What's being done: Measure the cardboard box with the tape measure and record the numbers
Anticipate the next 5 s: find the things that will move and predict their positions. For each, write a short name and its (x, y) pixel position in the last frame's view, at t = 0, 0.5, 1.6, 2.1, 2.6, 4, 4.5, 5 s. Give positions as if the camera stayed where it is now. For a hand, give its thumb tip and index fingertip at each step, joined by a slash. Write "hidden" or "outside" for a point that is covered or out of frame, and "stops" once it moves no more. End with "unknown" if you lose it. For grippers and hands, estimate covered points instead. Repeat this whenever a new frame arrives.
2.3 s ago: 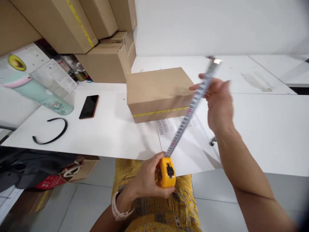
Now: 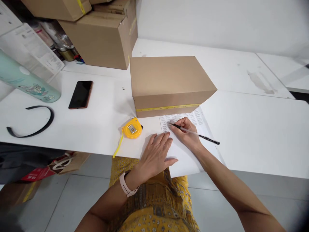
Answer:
black and clear pen: (195, 133) (199, 129) (199, 129) (198, 129) (200, 128) stops
right hand: (171, 125)/(178, 126) (173, 128)/(180, 132) (174, 127)/(181, 133) (174, 128)/(181, 133) (175, 127)/(182, 132) stops

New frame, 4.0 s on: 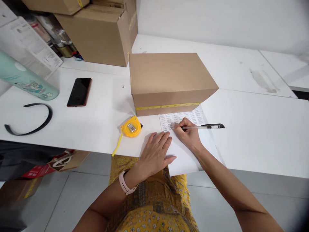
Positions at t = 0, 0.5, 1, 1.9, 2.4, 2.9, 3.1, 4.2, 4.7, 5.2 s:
yellow tape measure: (131, 128) (131, 128) (131, 128) (131, 128) (131, 128) (135, 128) (155, 140) (96, 69) (104, 68) (101, 63)
black and clear pen: (199, 127) (199, 126) (200, 127) (201, 127) (235, 135) (251, 150) stops
left hand: (176, 156)/(172, 139) (176, 156)/(171, 139) (176, 156)/(172, 139) (176, 156)/(171, 139) (172, 153)/(171, 144) (143, 132)/(135, 120) (156, 139)/(154, 127) (102, 52)/(106, 63) (109, 51)/(114, 61) (107, 48)/(115, 53)
right hand: (175, 125)/(182, 130) (175, 126)/(182, 130) (175, 125)/(183, 130) (176, 126)/(183, 130) (207, 117)/(211, 118) (242, 126)/(238, 116) (226, 126)/(219, 122) (200, 62)/(200, 70) (191, 65)/(192, 74) (200, 54)/(201, 65)

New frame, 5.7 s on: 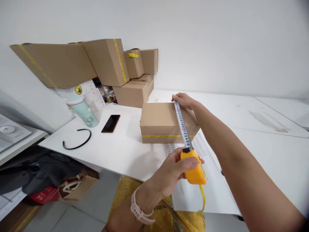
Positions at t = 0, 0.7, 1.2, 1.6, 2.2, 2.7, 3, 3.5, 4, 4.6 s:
yellow tape measure: (193, 167) (184, 165) (140, 140) (146, 131) (182, 182) (188, 186) (188, 186) (188, 186) (179, 197) (177, 201)
cardboard box with yellow tape stripe: (168, 122) (168, 122) (171, 121) (172, 115) (173, 115) (172, 116) (172, 115) (172, 115) (173, 131) (173, 118)
left hand: (203, 163)/(196, 158) (192, 164)/(188, 155) (144, 139)/(142, 131) (154, 132)/(149, 123) (193, 189)/(184, 171) (200, 199)/(189, 176) (200, 199)/(189, 175) (200, 200)/(190, 176) (186, 218)/(183, 181) (184, 226)/(183, 188)
right hand: (171, 98)/(175, 103) (183, 90)/(180, 97) (199, 114)/(195, 111) (191, 95)/(186, 99) (193, 99)/(183, 92) (189, 99)/(178, 96) (188, 99)/(178, 96) (189, 99)/(179, 96) (185, 122)/(188, 112) (214, 116)/(201, 115)

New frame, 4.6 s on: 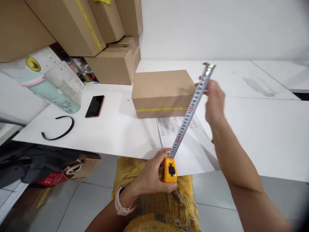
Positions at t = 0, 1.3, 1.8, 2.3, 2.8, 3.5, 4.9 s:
yellow tape measure: (169, 171) (139, 133) (135, 131) stops
black and clear pen: (212, 140) hidden (209, 139) (193, 134) (200, 131) stops
left hand: (175, 188)/(174, 159) (139, 137)/(143, 125) (182, 153)/(180, 144) (179, 153)/(177, 143) stops

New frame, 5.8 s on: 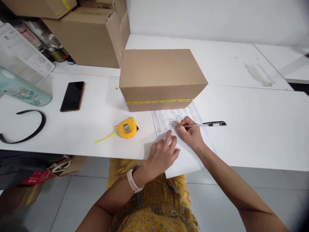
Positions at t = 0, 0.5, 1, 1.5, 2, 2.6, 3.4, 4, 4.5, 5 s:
yellow tape measure: (127, 128) (127, 128) (127, 128) (127, 128) (127, 128) (127, 128) (166, 166) (88, 58) (102, 62) (100, 67)
black and clear pen: (201, 125) (201, 124) (202, 125) (202, 124) (202, 124) (222, 131) (250, 164) stops
left hand: (176, 150)/(174, 138) (177, 150)/(174, 138) (176, 149)/(174, 138) (177, 149)/(174, 138) (177, 150)/(174, 138) (156, 144)/(159, 138) (172, 177)/(167, 146) (93, 42)/(95, 50) (107, 46)/(107, 53) (105, 53)/(106, 62)
right hand: (177, 124)/(184, 129) (177, 125)/(183, 129) (177, 125)/(184, 129) (179, 125)/(185, 128) (179, 125)/(185, 128) (219, 121)/(214, 117) (185, 158)/(175, 163) (203, 52)/(214, 56) (189, 61)/(186, 69) (189, 62)/(187, 69)

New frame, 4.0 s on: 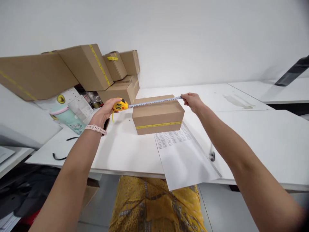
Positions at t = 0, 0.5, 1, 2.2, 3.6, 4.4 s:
yellow tape measure: (120, 106) (125, 106) (124, 109) (166, 154) (131, 137) (147, 151)
left hand: (123, 99)/(123, 102) (129, 100)/(128, 102) (127, 103)/(127, 106) (164, 142)/(168, 139) (134, 130)/(131, 129) (149, 145)/(151, 136)
right hand: (179, 96)/(185, 98) (174, 101)/(174, 105) (174, 101)/(174, 105) (158, 94)/(160, 97) (177, 109)/(175, 108) (170, 93)/(167, 95)

